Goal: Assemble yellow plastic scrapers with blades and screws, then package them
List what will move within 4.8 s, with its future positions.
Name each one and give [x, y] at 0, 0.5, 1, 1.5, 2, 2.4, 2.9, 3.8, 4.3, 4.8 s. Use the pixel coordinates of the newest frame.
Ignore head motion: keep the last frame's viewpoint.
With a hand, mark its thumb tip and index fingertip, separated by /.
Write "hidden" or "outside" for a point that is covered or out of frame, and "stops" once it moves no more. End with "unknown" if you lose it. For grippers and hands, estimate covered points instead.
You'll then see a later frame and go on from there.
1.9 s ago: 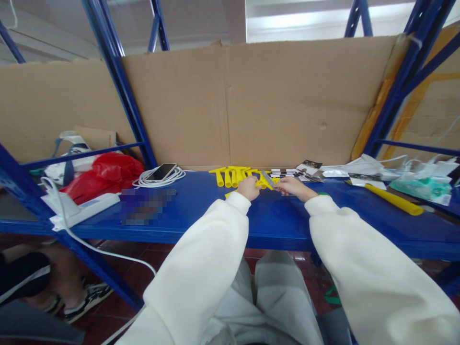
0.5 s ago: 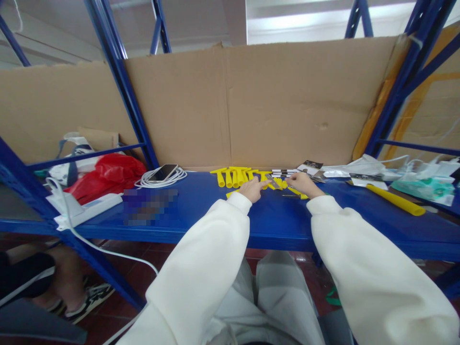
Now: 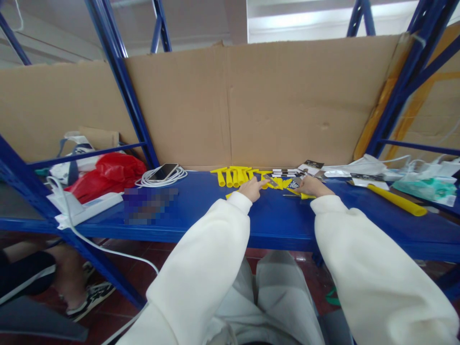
yellow plastic clamp plate: hidden [287, 182] [293, 174] [293, 165] [277, 167] [273, 176] [268, 180] [270, 181] [271, 184] [272, 185]
right hand: [295, 190]/[299, 193] [292, 195]/[298, 194] [286, 178]/[297, 183] [292, 168]/[289, 163] [274, 167]/[275, 165] [268, 172]/[275, 176] [265, 177]/[271, 180] [271, 176]/[276, 175] [301, 186]/[297, 186] [296, 182]/[303, 182]

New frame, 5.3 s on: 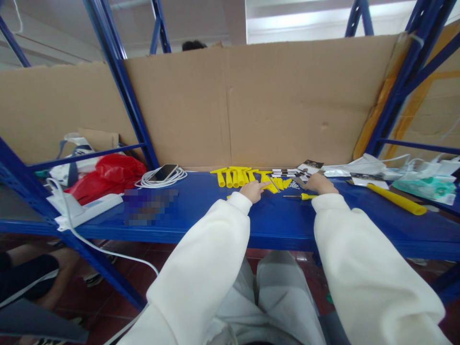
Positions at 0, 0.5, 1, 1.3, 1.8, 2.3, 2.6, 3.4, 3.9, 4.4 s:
right hand: [295, 182]/[306, 181] [296, 182]/[307, 181] [296, 187]/[300, 183] [298, 192]/[298, 190] [294, 190]/[294, 192] [294, 189]/[293, 188] [293, 188]/[290, 185] [290, 189]/[287, 189] [289, 190]/[288, 188] [273, 180]/[272, 177]

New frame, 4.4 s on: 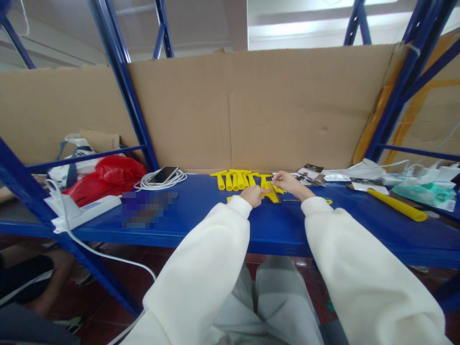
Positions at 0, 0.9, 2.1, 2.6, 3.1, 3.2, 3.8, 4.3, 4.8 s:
yellow scraper handle: [265, 195] [267, 195] [265, 189] [265, 190] [259, 181] [258, 180] [248, 184] [250, 198] [250, 197]
yellow plastic clamp plate: [272, 195] [274, 195] [273, 187] [271, 187] [266, 177] [266, 175] [248, 163] [253, 176] [253, 176]
left hand: [262, 197]/[269, 190] [264, 197]/[271, 191] [262, 191]/[269, 180] [262, 190]/[267, 179] [262, 183]/[265, 172] [261, 181]/[265, 170] [254, 170]/[251, 172] [260, 184]/[258, 183] [260, 184]/[258, 183]
right hand: [273, 183]/[273, 181] [272, 185]/[271, 182] [267, 183]/[269, 185] [265, 182]/[269, 185] [293, 184]/[290, 186] [294, 186]/[291, 187] stops

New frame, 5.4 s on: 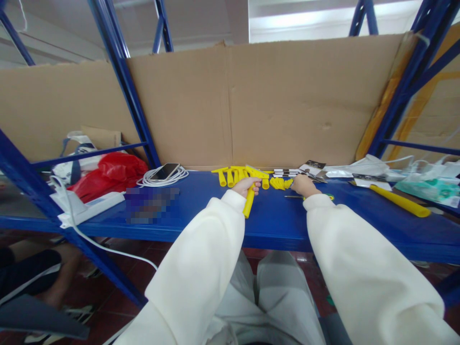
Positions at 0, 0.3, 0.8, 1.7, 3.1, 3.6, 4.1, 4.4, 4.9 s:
right hand: [292, 187]/[293, 182] [295, 186]/[294, 182] [297, 184]/[295, 182] [293, 186]/[293, 185] [296, 186]/[292, 183] [274, 172]/[273, 174] [268, 175]/[270, 177] [267, 175]/[270, 177] [265, 174]/[274, 171]

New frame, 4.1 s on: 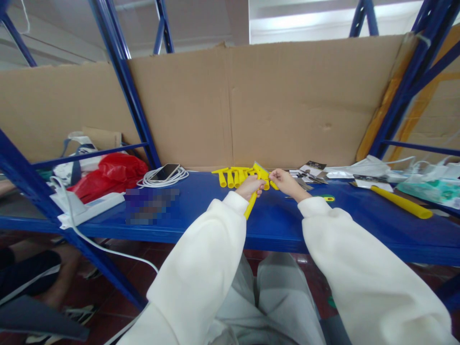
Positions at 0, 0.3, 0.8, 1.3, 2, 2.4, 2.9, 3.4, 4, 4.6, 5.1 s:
yellow plastic clamp plate: [261, 172] [262, 172] [262, 171] [262, 171] [262, 171] [261, 170] [257, 170] [254, 172] stops
yellow and green screwdriver: [327, 198] [327, 198] [327, 198] [327, 198] [327, 198] [327, 198] [327, 198] [305, 189] [284, 168] stops
right hand: [268, 176]/[270, 178] [267, 176]/[270, 177] [265, 175]/[275, 172] [267, 174]/[274, 170] [266, 174]/[273, 170] [266, 174]/[273, 171] [304, 190]/[309, 188] [310, 192]/[311, 187] [295, 154]/[296, 164] [293, 157]/[294, 166] [292, 158]/[294, 166]

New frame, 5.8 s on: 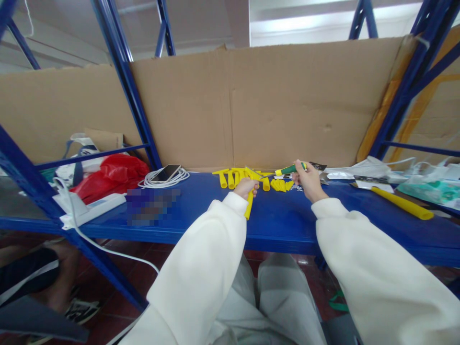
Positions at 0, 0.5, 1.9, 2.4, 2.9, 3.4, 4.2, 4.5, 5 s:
right hand: [294, 158]/[293, 164] [302, 152]/[294, 167] [293, 161]/[299, 169] stops

